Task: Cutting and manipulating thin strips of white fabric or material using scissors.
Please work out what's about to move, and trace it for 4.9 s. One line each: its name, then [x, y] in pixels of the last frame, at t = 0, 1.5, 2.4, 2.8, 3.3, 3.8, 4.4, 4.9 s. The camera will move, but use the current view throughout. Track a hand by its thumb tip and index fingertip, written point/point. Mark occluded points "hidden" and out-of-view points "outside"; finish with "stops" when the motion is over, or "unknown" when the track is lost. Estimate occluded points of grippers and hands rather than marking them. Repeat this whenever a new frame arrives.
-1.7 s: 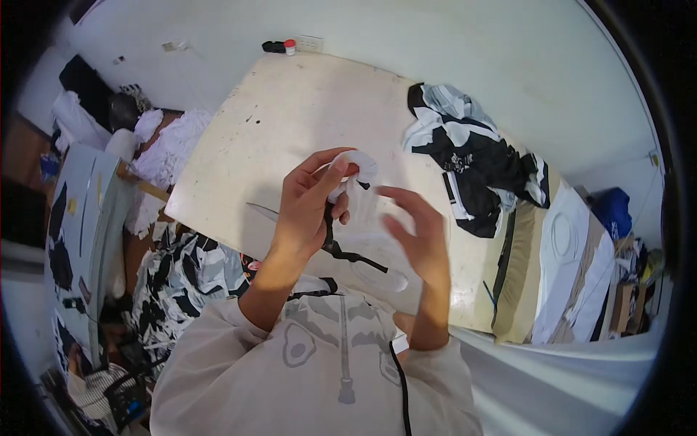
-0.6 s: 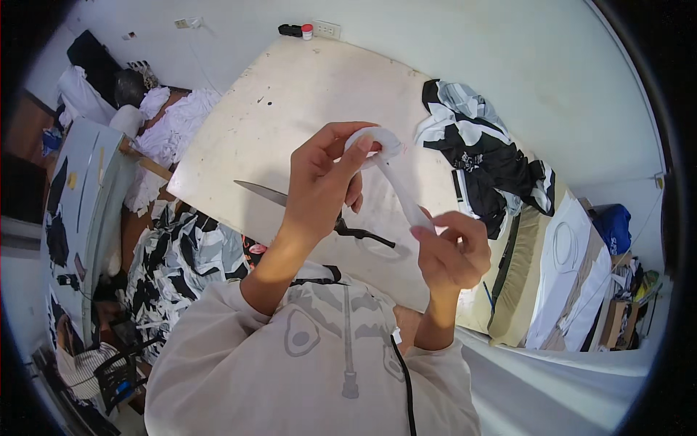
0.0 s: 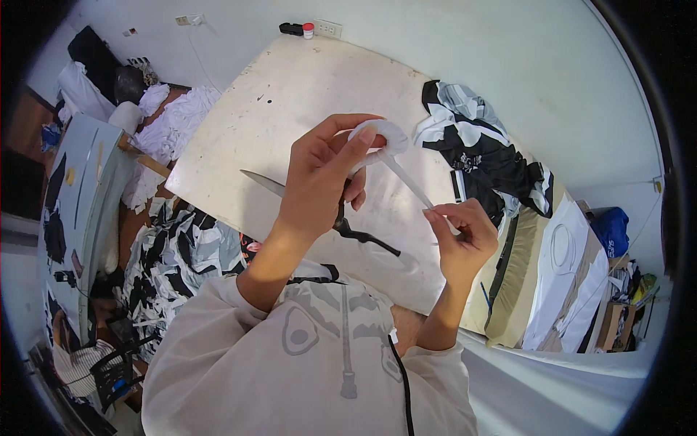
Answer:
large black scissors with white-wrapped handles: [341, 225] [372, 238] [366, 240] [361, 240] [362, 239] [359, 252] [356, 240] [350, 254]
thin white fabric strip: [405, 180] [407, 169] [403, 176] [394, 180] [390, 177] [408, 180] [403, 176] [404, 199]
left hand: [368, 127]/[379, 123] [397, 144]/[407, 134] [391, 157]/[391, 156] [382, 154]/[383, 156] [374, 145]/[382, 152] [389, 149]/[400, 174] [389, 154]/[398, 171] [393, 176]/[402, 192]
right hand: [426, 214]/[437, 210] [392, 190]/[399, 182] [393, 201]/[387, 190] [382, 202]/[377, 202] [376, 209]/[374, 205] [400, 186]/[400, 170] [428, 197]/[434, 185] [392, 216]/[405, 205]

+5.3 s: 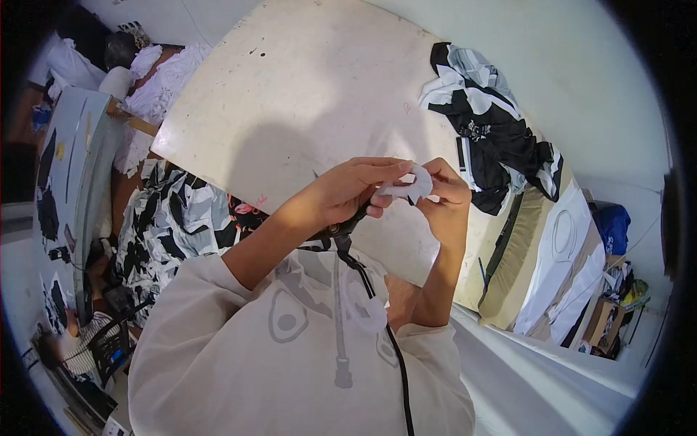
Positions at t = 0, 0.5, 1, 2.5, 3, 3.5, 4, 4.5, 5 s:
large black scissors with white-wrapped handles: [341, 237] [337, 231] [347, 231] [357, 211] [356, 215] [346, 205] [311, 184] [348, 211] [349, 209]
thin white fabric strip: [415, 187] [417, 189] [416, 185] [392, 162] [387, 167] [385, 173] [396, 173] [390, 164] [396, 171]
left hand: [402, 162]/[413, 173] [408, 163]/[401, 174] [406, 156]/[414, 170] [387, 154]/[387, 151] [381, 145]/[382, 147] [364, 130]/[367, 130] [312, 72]/[329, 75] [386, 116]/[392, 115] [384, 107]/[391, 112]
right hand: [411, 199]/[411, 186] [415, 190]/[424, 187] [399, 182]/[411, 170] [388, 186]/[401, 170] [387, 175]/[396, 166] [387, 195]/[400, 191] [476, 243]/[467, 240] [386, 178]/[386, 159] [386, 184]/[396, 188]

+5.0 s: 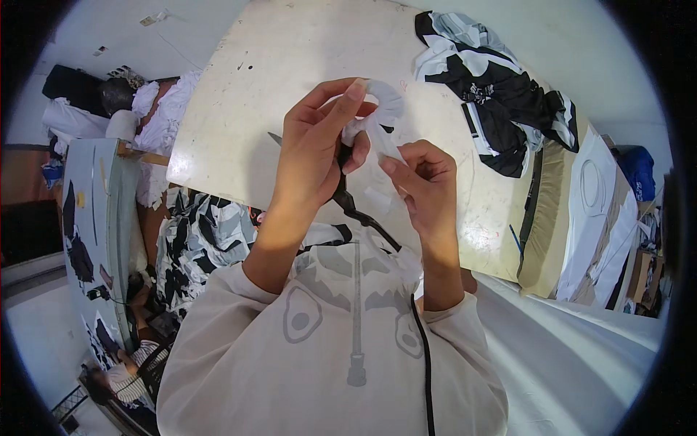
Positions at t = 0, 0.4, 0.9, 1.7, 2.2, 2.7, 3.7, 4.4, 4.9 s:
large black scissors with white-wrapped handles: [342, 196] [342, 212] [337, 222] [333, 245] [329, 237] [317, 216] [289, 163] [282, 158] [290, 174]
thin white fabric strip: [384, 147] [399, 139] [411, 169] [432, 223] [442, 244] [443, 200] [380, 189] [401, 184] [406, 187]
left hand: [350, 85]/[363, 88] [350, 85]/[371, 91] [377, 115]/[413, 132] [424, 191]/[429, 196] [407, 262]/[430, 244] [421, 224]/[427, 213] [383, 191]/[386, 181] [382, 189]/[387, 177] [388, 203]/[383, 193]
right hand: [381, 163]/[392, 165] [396, 152]/[404, 143] [419, 168]/[431, 156] [450, 214]/[441, 195] [440, 245]/[443, 226] [453, 202]/[452, 167] [394, 198]/[392, 181] [420, 174]/[398, 150] [410, 199]/[416, 174]

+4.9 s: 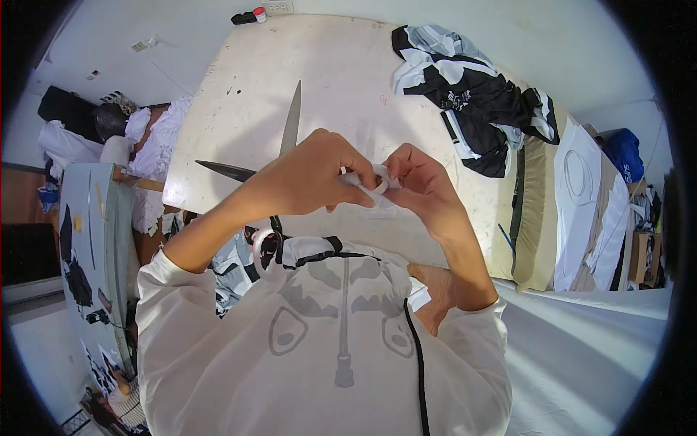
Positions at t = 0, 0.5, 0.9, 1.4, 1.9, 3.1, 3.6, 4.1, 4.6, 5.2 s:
large black scissors with white-wrapped handles: [278, 183] [278, 166] [263, 172] [252, 159] [231, 166] [233, 143] [264, 174] [286, 203] [291, 218] [290, 233]
thin white fabric strip: [382, 187] [373, 196] [362, 199] [353, 186] [356, 158] [387, 148] [408, 156] [405, 172] [400, 177] [404, 215]
left hand: [367, 202]/[362, 195] [362, 198]/[358, 191] [349, 205]/[349, 193] [342, 182]/[346, 173] [332, 159]/[334, 153] [361, 137]/[378, 113] [363, 150]/[379, 121] [369, 141]/[373, 155] [373, 150]/[359, 178] [389, 202]/[385, 209]
right hand: [388, 198]/[391, 174] [381, 198]/[372, 179] [381, 189]/[376, 176] [378, 190]/[371, 186] [373, 176]/[368, 156] [388, 159]/[377, 141] [411, 177]/[420, 168] [401, 162]/[410, 151] [391, 164]/[407, 152] [389, 203]/[400, 183]

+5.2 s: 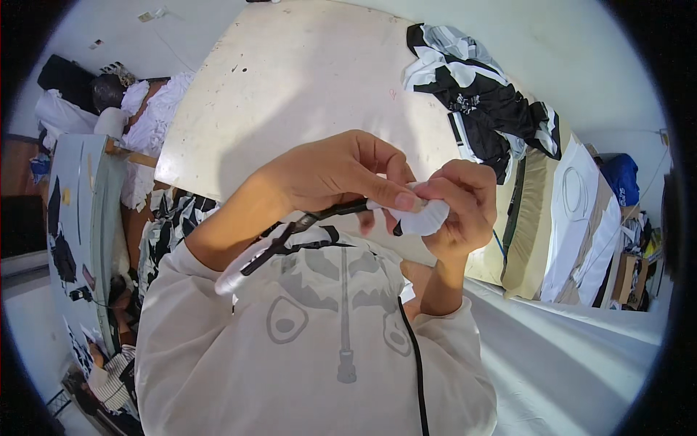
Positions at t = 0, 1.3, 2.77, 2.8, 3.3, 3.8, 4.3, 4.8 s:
large black scissors with white-wrapped handles: [305, 221] [336, 168] [313, 150] [313, 150] [305, 150] [302, 148] [270, 146] [283, 153]
thin white fabric strip: [425, 214] [405, 171] [408, 207] [408, 207] [405, 191] [425, 181] [420, 184] [405, 184]
left hand: [415, 199]/[406, 206] [393, 156]/[398, 149] [401, 191]/[408, 176] [401, 190]/[408, 175] [387, 173]/[394, 162] [373, 172]/[383, 161] [361, 142]/[374, 137] [377, 146]/[387, 142]
right hand: [409, 200]/[422, 181] [416, 165]/[409, 157] [430, 186]/[398, 170] [430, 187]/[399, 170] [465, 170]/[439, 193] [472, 166]/[467, 198] [482, 206]/[494, 194] [399, 192]/[401, 181]

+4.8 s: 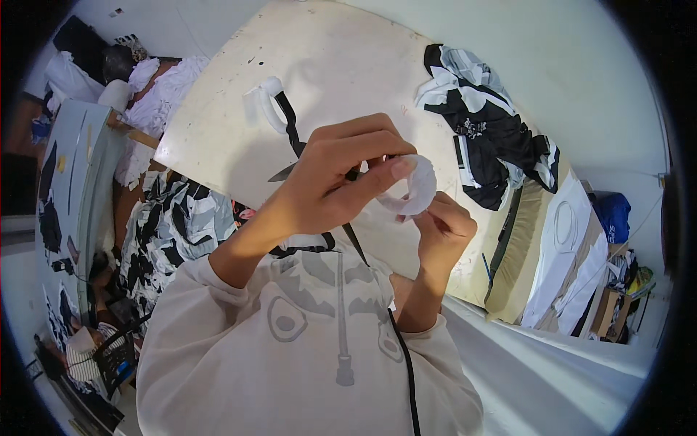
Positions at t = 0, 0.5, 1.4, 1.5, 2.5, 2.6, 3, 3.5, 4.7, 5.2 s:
large black scissors with white-wrapped handles: [304, 158] [309, 174] [304, 227] [310, 237] [321, 206] [321, 204] [321, 203] [331, 214] [350, 231] [326, 221]
thin white fabric strip: [414, 203] [439, 196] [419, 192] [420, 192] [382, 189] [376, 175] [381, 179] [387, 175] [400, 184] [446, 194]
left hand: [398, 166]/[405, 162] [399, 196]/[413, 183] [396, 223]/[418, 224] [400, 226]/[416, 226] [370, 184]/[387, 166] [377, 184]/[397, 162] [376, 188]/[399, 169] [382, 184]/[412, 163] [391, 162]/[417, 142] [370, 151]/[390, 128]
right hand: [404, 209]/[408, 199] [449, 191]/[456, 180] [433, 181]/[432, 156] [437, 170]/[431, 150] [406, 204]/[392, 181] [406, 195]/[407, 172] [380, 218]/[401, 195] [416, 208]/[418, 194] [390, 212]/[404, 187] [528, 235]/[516, 256]

